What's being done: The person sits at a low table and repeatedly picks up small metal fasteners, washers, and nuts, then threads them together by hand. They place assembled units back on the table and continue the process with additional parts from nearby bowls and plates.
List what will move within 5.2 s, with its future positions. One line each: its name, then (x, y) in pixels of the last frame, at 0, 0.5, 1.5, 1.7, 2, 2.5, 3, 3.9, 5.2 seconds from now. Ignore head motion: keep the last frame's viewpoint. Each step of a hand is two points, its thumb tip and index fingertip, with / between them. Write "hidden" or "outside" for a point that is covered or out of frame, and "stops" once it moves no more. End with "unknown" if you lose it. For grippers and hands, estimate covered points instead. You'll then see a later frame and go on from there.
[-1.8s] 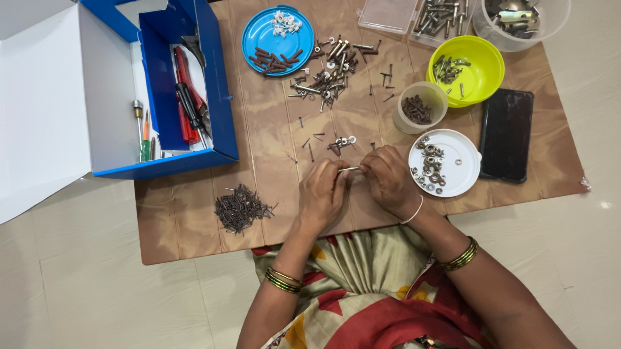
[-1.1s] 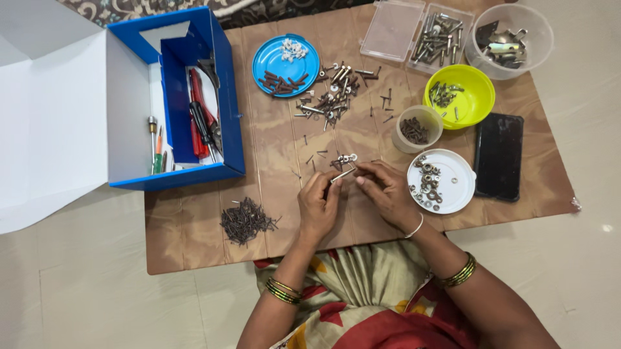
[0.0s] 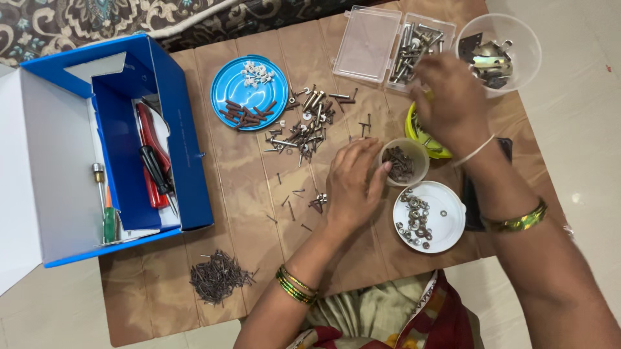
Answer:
brown wall plug: (316, 206) (316, 206) (316, 206) (308, 205) (305, 202) (277, 109) (272, 109) hidden hidden
left hand: (386, 166)/(380, 144) (311, 227)/(308, 210) (264, 238)/(262, 228) (267, 237)/(264, 227) (267, 217)/(263, 207) (259, 156)/(244, 141) (249, 158)/(249, 148) (253, 221)/(250, 206) (258, 218)/(255, 207)
right hand: (411, 87)/(417, 75) (332, 223)/(328, 212) (306, 226)/(307, 218) (306, 224)/(306, 219) (299, 209)/(304, 207) (272, 120)/(271, 116) (269, 118)/(266, 115) (281, 219)/(281, 208) (282, 223)/(281, 218)

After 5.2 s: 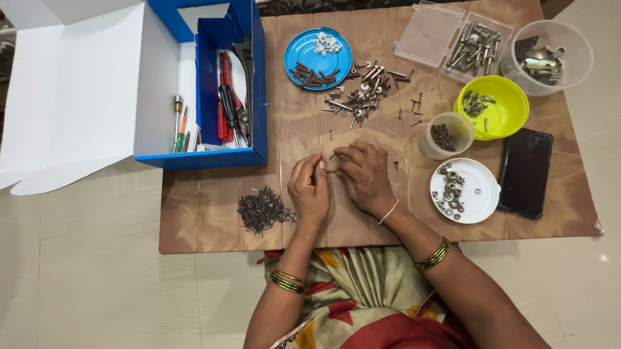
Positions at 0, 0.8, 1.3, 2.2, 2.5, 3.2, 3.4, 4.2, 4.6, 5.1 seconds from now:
left hand: (321, 163)/(319, 155) (340, 176)/(336, 159) (409, 179)/(411, 161) (338, 184)/(337, 178) (331, 183)/(332, 175) (309, 192)/(310, 185) (292, 196)/(292, 188) (298, 201)/(296, 186) (309, 200)/(305, 185) (316, 199)/(308, 184)
right hand: (339, 174)/(340, 169) (354, 183)/(354, 181) (442, 165)/(444, 159) (377, 189)/(377, 182) (359, 199)/(361, 184) (327, 215)/(326, 191) (317, 222)/(315, 198) (312, 230)/(301, 198) (327, 201)/(324, 176) (326, 197)/(340, 160)

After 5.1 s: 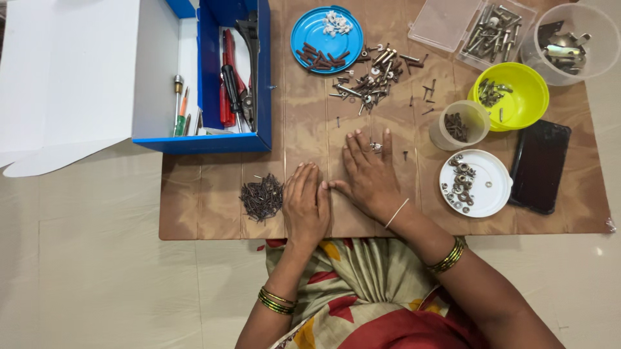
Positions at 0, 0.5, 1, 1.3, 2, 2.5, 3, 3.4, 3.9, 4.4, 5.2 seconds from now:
white cable clip: (376, 146) (376, 146) (376, 146) (376, 146) (376, 146) (374, 149) (376, 149) (373, 105) (361, 21) (346, 9) (346, 9)
left hand: (323, 183)/(315, 167) (303, 187)/(296, 167) (322, 179)/(313, 163) (318, 181)/(312, 165) (361, 168)/(358, 149) (367, 159)/(363, 144) (367, 161)/(365, 145) (367, 114)/(366, 96) (357, 70)/(350, 56) (358, 113)/(353, 95) (365, 155)/(361, 138)
right hand: (333, 182)/(348, 144) (314, 204)/(304, 174) (322, 148)/(330, 121) (324, 168)/(327, 144) (384, 153)/(382, 144) (381, 156)/(379, 148) (381, 160)/(378, 152) (379, 109)/(379, 101) (364, 26)/(362, 14) (377, 81)/(375, 73) (386, 153)/(388, 146)

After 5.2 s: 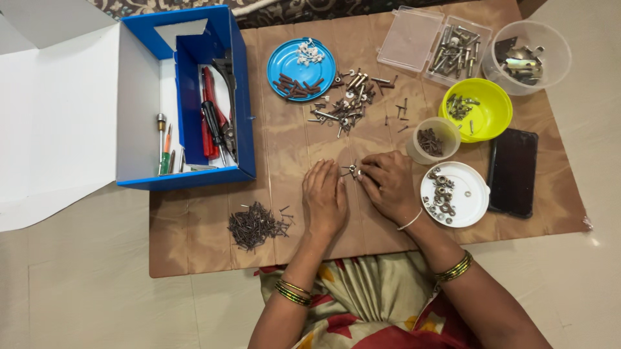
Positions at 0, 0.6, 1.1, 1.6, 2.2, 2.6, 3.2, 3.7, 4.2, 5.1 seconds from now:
flat silver washer: (358, 173) (364, 177) (453, 184) hidden hidden hidden hidden hidden hidden hidden
small metal nut: (352, 169) (352, 169) (352, 169) (352, 169) (352, 169) (352, 169) (352, 169) (352, 169) (341, 177) (349, 183)
small bunch of dark nails: (347, 172) (347, 172) (347, 172) (347, 172) (347, 172) (347, 172) (347, 172) (347, 172) (335, 185) (333, 185)
left hand: (340, 179)/(336, 163) (360, 191)/(360, 176) (416, 209)/(419, 191) (416, 214)/(415, 192) (339, 186)/(337, 176) (338, 186)/(337, 175) (317, 204)/(314, 188) (315, 206)/(311, 190) (313, 205)/(310, 190) (323, 204)/(318, 187)
right hand: (361, 176)/(361, 169) (370, 184)/(370, 179) (459, 189)/(457, 182) (449, 203)/(451, 188) (366, 182)/(364, 176) (361, 196)/(358, 190) (328, 243)/(325, 200) (331, 222)/(331, 191) (343, 217)/(340, 196) (343, 187)/(339, 182)

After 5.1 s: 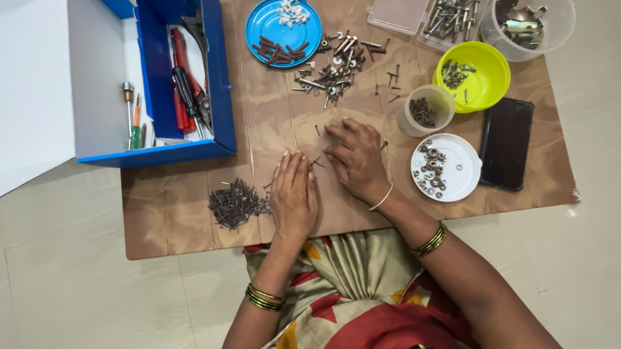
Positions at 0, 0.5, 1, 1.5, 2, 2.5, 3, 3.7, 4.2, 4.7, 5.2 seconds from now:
small metal nut: (338, 152) (344, 155) (444, 154) hidden hidden hidden hidden hidden hidden hidden hidden
short dark screw: (384, 144) (384, 144) (384, 144) (384, 144) (381, 143) (385, 150) (400, 141) hidden hidden hidden hidden
small bunch of dark nails: (318, 158) (318, 158) (318, 158) (318, 158) (318, 158) (318, 158) (318, 158) (312, 159) (285, 175) (268, 190) (265, 196)
left hand: (310, 175)/(304, 157) (341, 172)/(340, 152) (416, 185)/(420, 165) (370, 181)/(373, 166) (371, 178)/(369, 161) (381, 170)/(381, 148) (396, 169)/(396, 146) (292, 175)/(287, 158) (268, 181)/(263, 164) (242, 188)/(237, 172) (266, 185)/(256, 167)
right hand: (331, 157)/(327, 151) (348, 157)/(347, 151) (446, 158)/(448, 152) (388, 188)/(385, 179) (386, 165)/(380, 148) (392, 156)/(388, 149) (407, 150)/(404, 133) (320, 203)/(325, 151) (302, 178)/(312, 131) (284, 220)/(280, 169) (273, 207)/(259, 179)

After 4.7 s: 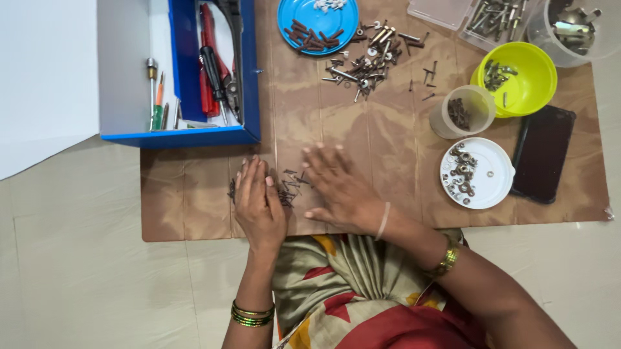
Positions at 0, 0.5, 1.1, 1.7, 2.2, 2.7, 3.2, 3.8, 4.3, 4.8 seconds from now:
small bunch of dark nails: (291, 182) (286, 188) (281, 194) stops
bunch of mixed screws and washers: (365, 82) (365, 82) (358, 78) (359, 132) stops
long thin dark screw: hidden hidden hidden (377, 148) (371, 148) (370, 154) (370, 155) (438, 140) (492, 129) (498, 114)
left hand: (267, 179)/(263, 162) (292, 178)/(283, 158) (347, 132)/(339, 110) (335, 144)/(334, 128) (342, 148)/(341, 132) (356, 156)/(355, 148) (358, 154)/(355, 152) (426, 137)/(421, 130) (477, 123)/(479, 109) (482, 112)/(489, 102)
right hand: (306, 214)/(305, 162) (295, 200)/(283, 171) (349, 99)/(347, 86) (397, 137)/(392, 128) (383, 155)/(384, 152) (378, 157)/(381, 152) (382, 155)/(383, 148) (452, 153)/(446, 143) (497, 147)/(496, 138) (510, 129)/(509, 119)

